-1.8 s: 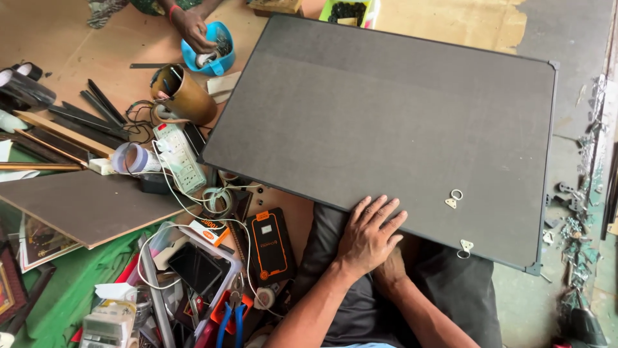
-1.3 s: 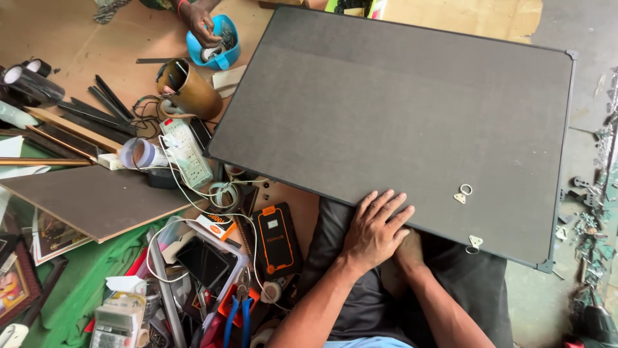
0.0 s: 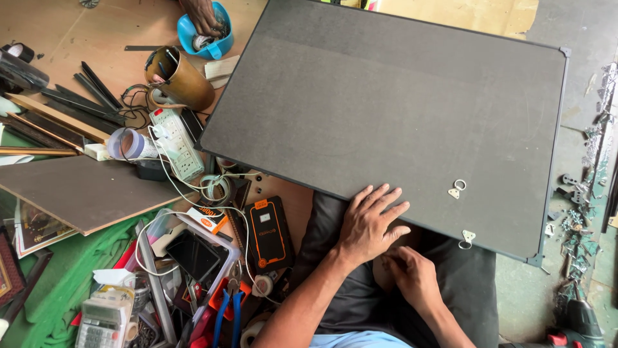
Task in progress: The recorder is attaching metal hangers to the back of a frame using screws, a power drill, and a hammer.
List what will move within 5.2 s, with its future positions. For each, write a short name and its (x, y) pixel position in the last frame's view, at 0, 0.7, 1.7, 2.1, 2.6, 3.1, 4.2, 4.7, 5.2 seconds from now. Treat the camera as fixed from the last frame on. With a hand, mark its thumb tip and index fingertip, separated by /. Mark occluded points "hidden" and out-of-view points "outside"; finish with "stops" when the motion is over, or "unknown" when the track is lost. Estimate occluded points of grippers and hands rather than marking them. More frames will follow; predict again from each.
large grey-backed frame: (391, 121) (390, 120) (368, 175) (365, 172) (362, 166) (357, 150) (357, 165) (363, 176) (364, 179)
metal ring hanger: (467, 239) (467, 239) (471, 228) (470, 227) (470, 225) (469, 238) (470, 231) stops
left hand: (408, 229)/(407, 204) (443, 242)/(434, 206) (455, 233)/(437, 196) (453, 228)/(438, 194) (453, 228)/(438, 193) (452, 237)/(439, 198) (458, 243)/(461, 185) stops
right hand: (387, 261)/(388, 255) (473, 262)/(469, 260) (481, 224)/(482, 227) (478, 225)/(478, 225) (477, 225)/(478, 223) (479, 233)/(484, 235) (484, 230)/(491, 234) (489, 335)/(494, 319) (487, 327)/(500, 315)

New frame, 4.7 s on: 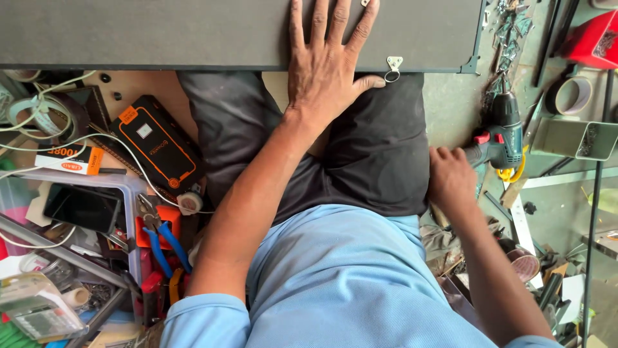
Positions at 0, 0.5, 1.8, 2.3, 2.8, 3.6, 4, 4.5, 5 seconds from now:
large grey-backed frame: (241, 34) (244, 38) (251, 45) (276, 43) (263, 38) (250, 32) (257, 37) (262, 41) (291, 47)
cordless power drill: (500, 137) (500, 137) (500, 137) (500, 137) (501, 144) (529, 110) (492, 73) (492, 71) (472, 80)
wooden-handled hammer: (439, 215) (435, 201) (480, 120) (439, 201) (439, 201) (439, 201) hidden hidden hidden
left hand: (385, 82)/outside (386, 84)/outside (384, 78)/(371, 1) (390, 81)/(380, 3) (411, 83)/(400, 1) (399, 77)/(396, 17) (398, 65)/(400, 43) (397, 60)/(397, 58) (396, 57)/(399, 36)
right hand: (425, 169)/(429, 154) (423, 161)/(434, 146) (471, 147)/(479, 141) (493, 166)/(485, 176) (481, 156)/(482, 158) (510, 127)/(517, 109) (486, 105)/(493, 82) (486, 104)/(495, 72) (478, 107)/(486, 74)

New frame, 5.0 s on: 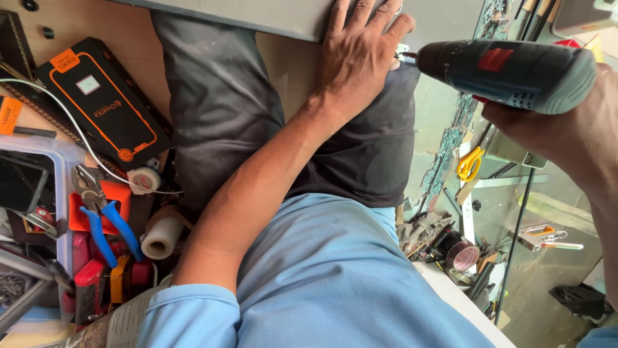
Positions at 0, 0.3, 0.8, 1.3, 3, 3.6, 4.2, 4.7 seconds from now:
large grey-backed frame: (290, 15) (286, 14) (249, 1) outside outside outside outside outside
metal ring hanger: (401, 53) (399, 52) (399, 53) outside stops
metal ring hanger: (398, 10) hidden hidden hidden hidden outside outside outside
cordless power drill: (507, 75) (505, 72) (513, 79) (459, 160) (452, 167) stops
left hand: (397, 44)/(406, 21) (394, 45)/(406, 13) (394, 59)/(405, 10) (326, 37)/(340, 13) outside (13, 54)/outside outside outside
right hand: (483, 105)/(495, 72) (485, 106)/(492, 71) (476, 110)/(493, 80) (449, 165)/(466, 156) (351, 62)/(355, 32) (393, 55)/(425, 38) (403, 8)/(410, 12) (405, 17)/(416, 12)

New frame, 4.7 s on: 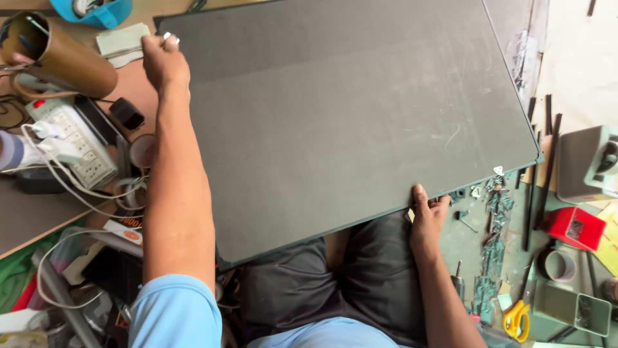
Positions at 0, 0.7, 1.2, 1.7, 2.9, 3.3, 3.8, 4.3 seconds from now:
large grey-backed frame: (352, 116) (329, 155) (333, 150) (364, 141) (397, 199) (430, 181) (430, 181) (374, 148)
metal ring hanger: (170, 38) (133, 193) (157, 181) (200, 107) (289, 224) (406, 253) (405, 258) (456, 241)
left hand: (166, 40)/(164, 45) (133, 191)/(136, 191) (157, 184)/(161, 185) (201, 105)/(193, 102) (297, 227)/(300, 222) (408, 262)/(412, 258) (416, 271)/(425, 272) (232, 173)/(196, 157)
right hand: (421, 187)/(431, 183) (418, 165)/(427, 154) (416, 160)/(437, 153) (426, 183)/(454, 172) (418, 223)/(415, 203) (401, 248)/(381, 248) (410, 261)/(398, 258) (463, 241)/(460, 243)

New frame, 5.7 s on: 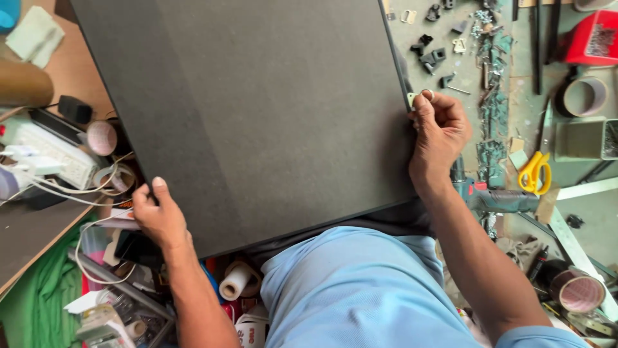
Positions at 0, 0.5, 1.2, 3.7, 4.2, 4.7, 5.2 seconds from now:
large grey-backed frame: (256, 111) (256, 95) (269, 100) (227, 44) (222, 79) (252, 100) (250, 101)
metal ring hanger: (417, 99) (418, 95) (404, 100) (402, 118) (403, 95) (408, 102) (404, 102)
left hand: (157, 180)/(151, 184) (156, 186)/(159, 190) (151, 182)/(126, 176) (392, 112)/(410, 117) (391, 89)/(408, 93) (400, 94)/(415, 97) (395, 95)/(411, 97)
right hand: (422, 98)/(425, 97) (423, 94)/(425, 91) (408, 97)/(415, 108) (410, 163)/(419, 156) (416, 148)/(415, 137) (427, 108)/(437, 98) (413, 105)/(418, 98)

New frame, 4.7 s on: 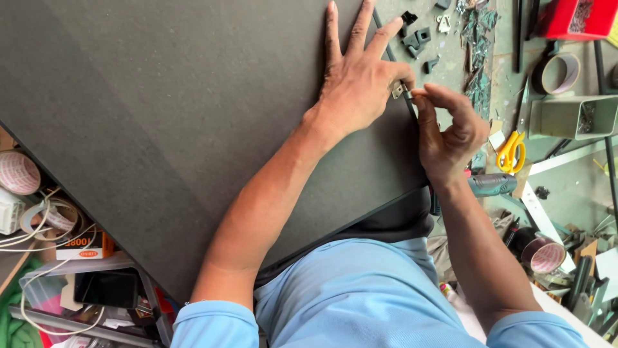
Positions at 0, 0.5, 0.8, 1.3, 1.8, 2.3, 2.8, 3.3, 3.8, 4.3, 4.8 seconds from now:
large grey-backed frame: (212, 116) (213, 119) (211, 124) (212, 119) (232, 119) (230, 96) (213, 54) (254, 142) (231, 158) (232, 150) (234, 153)
metal ring hanger: (399, 90) (394, 90) (393, 89) (398, 78) hidden hidden hidden hidden hidden hidden (388, 78)
wooden-handled hammer: hidden hidden hidden hidden hidden hidden hidden (545, 130) (503, 106) (555, 101) hidden
left hand: (389, 80)/(406, 84) (384, 82)/(401, 83) (386, 80)/(399, 81) (391, 89)/(395, 82) (395, 84)/(399, 77) (391, 68)/(401, 73) (396, 87)/(401, 80) (397, 89)/(411, 96) (392, 70)/(395, 72) (388, 72)/(391, 76) (388, 61)/(394, 52)
right hand: (421, 97)/(433, 86) (405, 94)/(411, 87) (400, 97)/(403, 86) (410, 92)/(406, 73) (497, 81)/(490, 56) (448, 148)/(440, 144) (425, 168)/(416, 144) (519, 142)/(508, 133) (481, 134)/(477, 109) (520, 121)/(534, 89) (428, 133)/(429, 124)

